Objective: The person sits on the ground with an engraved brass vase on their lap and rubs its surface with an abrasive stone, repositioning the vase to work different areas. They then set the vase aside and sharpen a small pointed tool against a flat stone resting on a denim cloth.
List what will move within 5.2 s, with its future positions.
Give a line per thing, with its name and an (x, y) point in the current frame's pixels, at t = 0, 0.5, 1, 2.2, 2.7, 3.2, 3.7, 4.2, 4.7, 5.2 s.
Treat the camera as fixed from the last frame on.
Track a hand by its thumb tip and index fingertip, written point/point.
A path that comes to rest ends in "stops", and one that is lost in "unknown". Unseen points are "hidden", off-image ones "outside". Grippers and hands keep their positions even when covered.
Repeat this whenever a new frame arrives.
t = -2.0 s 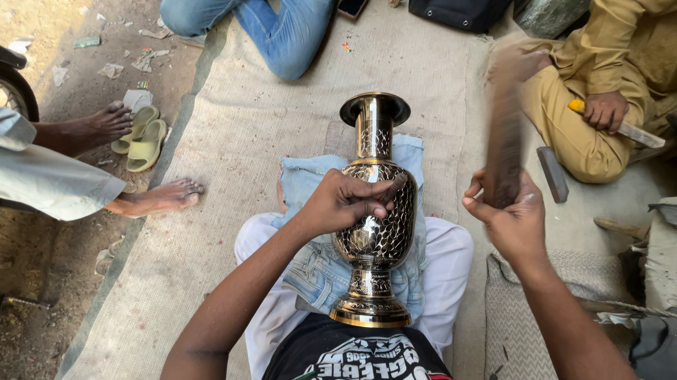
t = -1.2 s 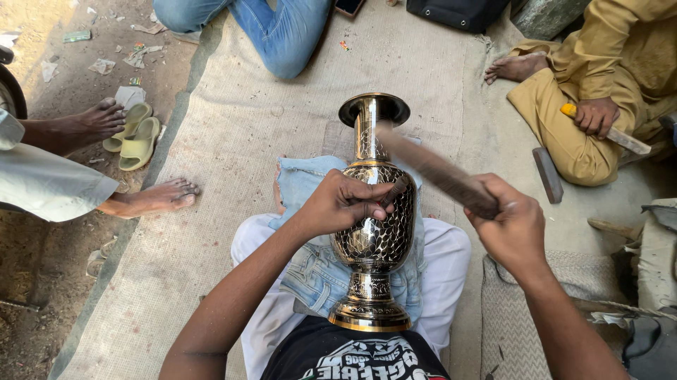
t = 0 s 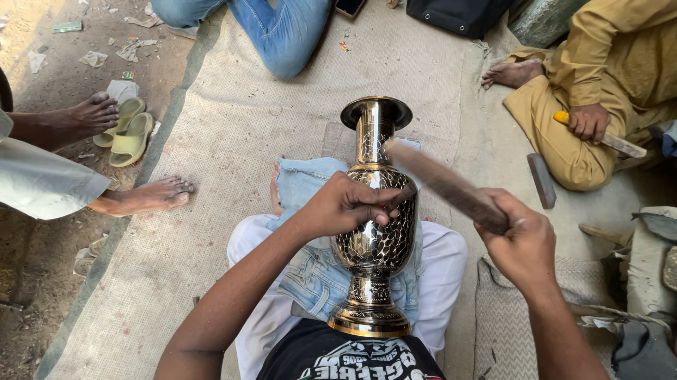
wooden striking stick: (450, 188) (461, 188) (443, 189) (531, 146) (549, 140) (552, 143) (547, 140) (515, 140) (463, 168) (438, 192)
right hand: (478, 223)/(478, 198) (480, 222)/(484, 200) (476, 229)/(477, 201) (469, 205)/(486, 184) (471, 201)/(490, 184) (468, 199)/(486, 183) (466, 199)/(484, 184) (461, 202)/(475, 185) (458, 209)/(464, 194) (476, 218)/(472, 199)

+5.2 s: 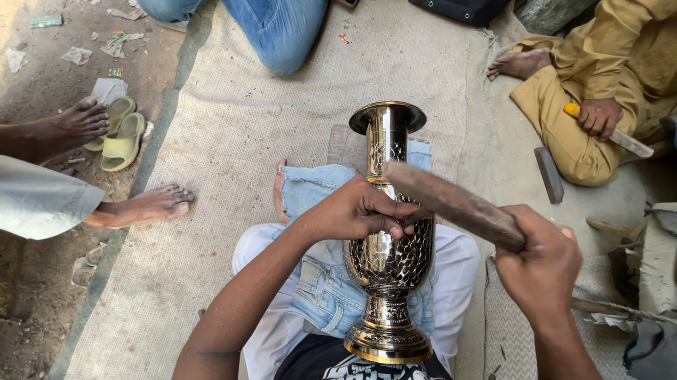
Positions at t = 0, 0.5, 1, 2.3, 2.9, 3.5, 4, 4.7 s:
wooden striking stick: (460, 208) (463, 206) (514, 182) (448, 226) (452, 214) (484, 220) (482, 217) (501, 197)
small metal chisel: (418, 216) (419, 213) (415, 213) (450, 230) (438, 228) (442, 227) (439, 227) (437, 225)
engraved brass vase: (388, 233) (393, 234) (399, 236) (436, 249) (432, 244) (438, 244) stops
left hand: (399, 234)/(424, 209) (405, 237)/(422, 207) (402, 236)/(417, 212) (441, 254)/(458, 228) (432, 250)/(445, 222) (434, 250)/(449, 227) (430, 249)/(445, 230) (429, 247)/(444, 226)
right hand: (502, 236)/(498, 216) (501, 239)/(500, 210) (500, 228)/(513, 209) (469, 269)/(473, 246) (491, 251)/(482, 235) (501, 249)/(506, 224) (501, 248)/(508, 230) (506, 242)/(515, 230)

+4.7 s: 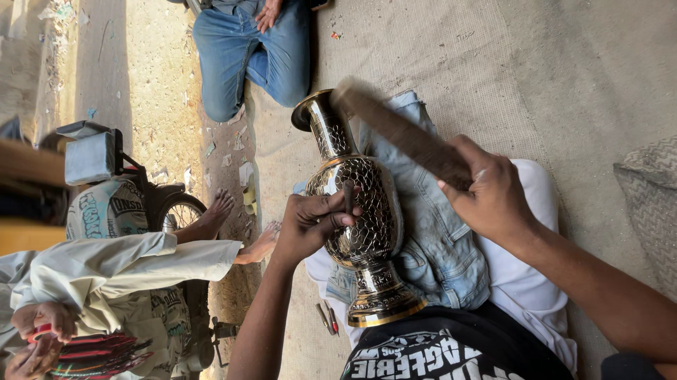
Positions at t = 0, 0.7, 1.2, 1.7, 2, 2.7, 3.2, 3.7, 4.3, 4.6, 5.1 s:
wooden striking stick: (408, 137) (391, 162) (394, 164) (388, 152) (379, 115) (383, 175) (382, 167) (390, 149) (400, 161) (443, 92) (402, 148)
small metal chisel: (348, 197) (351, 193) (346, 194) (334, 201) (334, 202) (335, 208) (334, 203) (334, 203) (335, 204) (335, 198) (338, 205)
engraved brass vase: (354, 210) (352, 210) (350, 212) (347, 214) (347, 215) (346, 217) (347, 216) (348, 214) (348, 215) (345, 215) (340, 219)
left hand: (352, 219)/(355, 195) (357, 212)/(358, 189) (351, 217)/(352, 199) (344, 224)/(339, 197) (344, 223)/(338, 194) (344, 223)/(340, 201) (343, 225)/(340, 199) (342, 223)/(342, 199) (342, 223)/(342, 202) (344, 221)/(340, 193) (346, 226)/(344, 201)
right hand: (444, 178)/(446, 161) (449, 171)/(426, 155) (461, 184)/(435, 166) (435, 178)/(427, 149) (414, 171)/(413, 157) (440, 177)/(417, 162) (439, 176)/(419, 160) (436, 185)/(424, 161) (454, 186)/(443, 173) (432, 174)/(430, 146) (447, 189)/(454, 171)

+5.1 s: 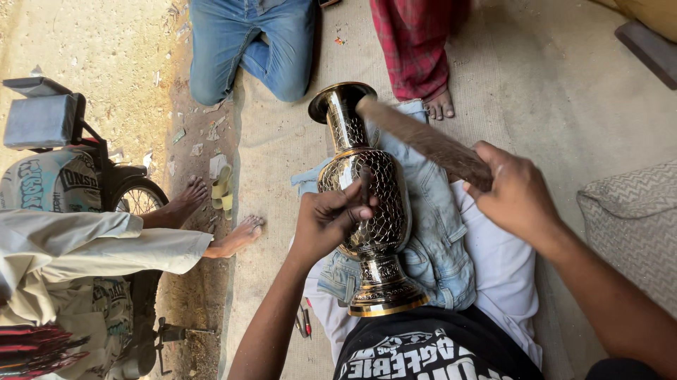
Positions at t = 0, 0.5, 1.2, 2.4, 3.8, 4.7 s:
wooden striking stick: (428, 142) (453, 117) (421, 175) (445, 184) (433, 156) (448, 126)
small metal chisel: (364, 188) (372, 193) (371, 197) (370, 198) (359, 191) (368, 204)
right hand: (466, 185)/(476, 168) (443, 188)/(449, 155) (478, 194)/(460, 172) (496, 195)/(487, 182) (489, 189)/(478, 171) (455, 188)/(458, 167)

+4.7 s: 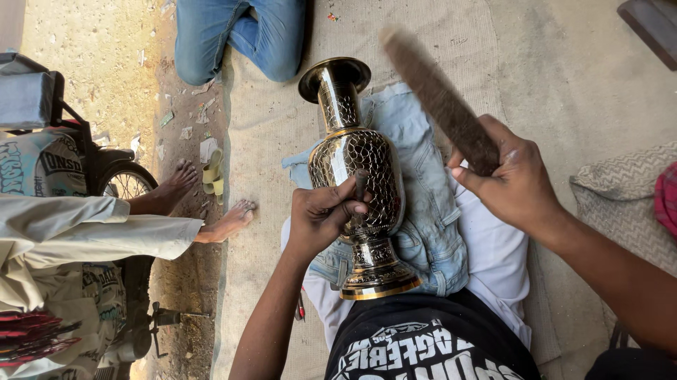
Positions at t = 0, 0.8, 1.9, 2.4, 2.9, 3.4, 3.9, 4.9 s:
wooden striking stick: (444, 102) (431, 146) (444, 134) (428, 164) (416, 143) (424, 171) (410, 162) (414, 178)
small metal chisel: (360, 186) (359, 187) (360, 187) (361, 187) (364, 180) (350, 192) (354, 197) (358, 205)
engraved brass vase: (357, 183) (360, 182) (361, 181) (359, 181) (355, 183) (350, 185) (345, 187) (344, 188)
left hand: (361, 204)/(362, 179) (361, 205)/(364, 178) (360, 203)/(364, 175) (361, 203)/(365, 176) (362, 199)/(367, 171) (361, 211)/(351, 179) (360, 211)/(352, 185) (352, 215)/(354, 190)
right hand: (450, 168)/(454, 146) (465, 176)/(461, 151) (465, 173)/(471, 161) (488, 174)/(476, 166) (462, 160)/(457, 142) (480, 189)/(461, 175) (461, 157)/(436, 143) (475, 179)/(453, 167)

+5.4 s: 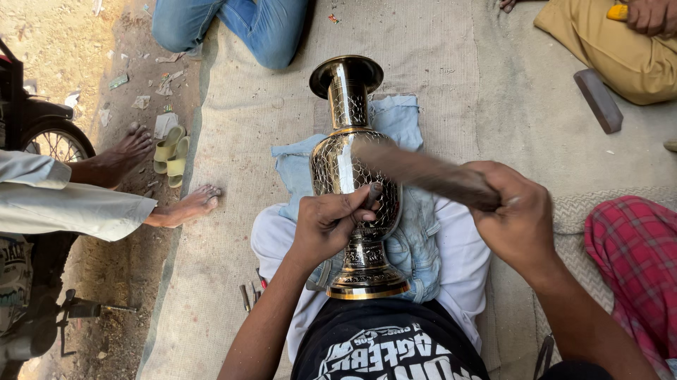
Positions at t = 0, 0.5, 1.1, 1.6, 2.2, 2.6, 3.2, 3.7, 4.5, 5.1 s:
wooden striking stick: (432, 174) (458, 154) (457, 146) (417, 160) (430, 159) (429, 151) (450, 181) (446, 177) (454, 191) (468, 194)
small metal chisel: (372, 195) (373, 194) (374, 189) (373, 186) (355, 187) (366, 201) (357, 211) (358, 202) (362, 209) (363, 207)
engraved brass vase: (357, 183) (355, 183) (353, 183) (352, 185) (355, 187) (362, 186) (372, 185) (376, 186) (380, 186) (382, 185)
left hand: (356, 212)/(373, 190) (356, 210)/(373, 186) (363, 210)/(375, 184) (360, 205)/(374, 172) (366, 208)/(359, 175) (364, 211)/(369, 187) stops
right hand: (472, 194)/(465, 173) (461, 191)/(469, 175) (456, 189)/(461, 178) (472, 177)/(453, 158) (487, 197)/(470, 166) (479, 179)/(470, 150) (500, 176)/(475, 161) (495, 191)/(479, 167) (498, 200)/(486, 178) (507, 198)/(499, 181)

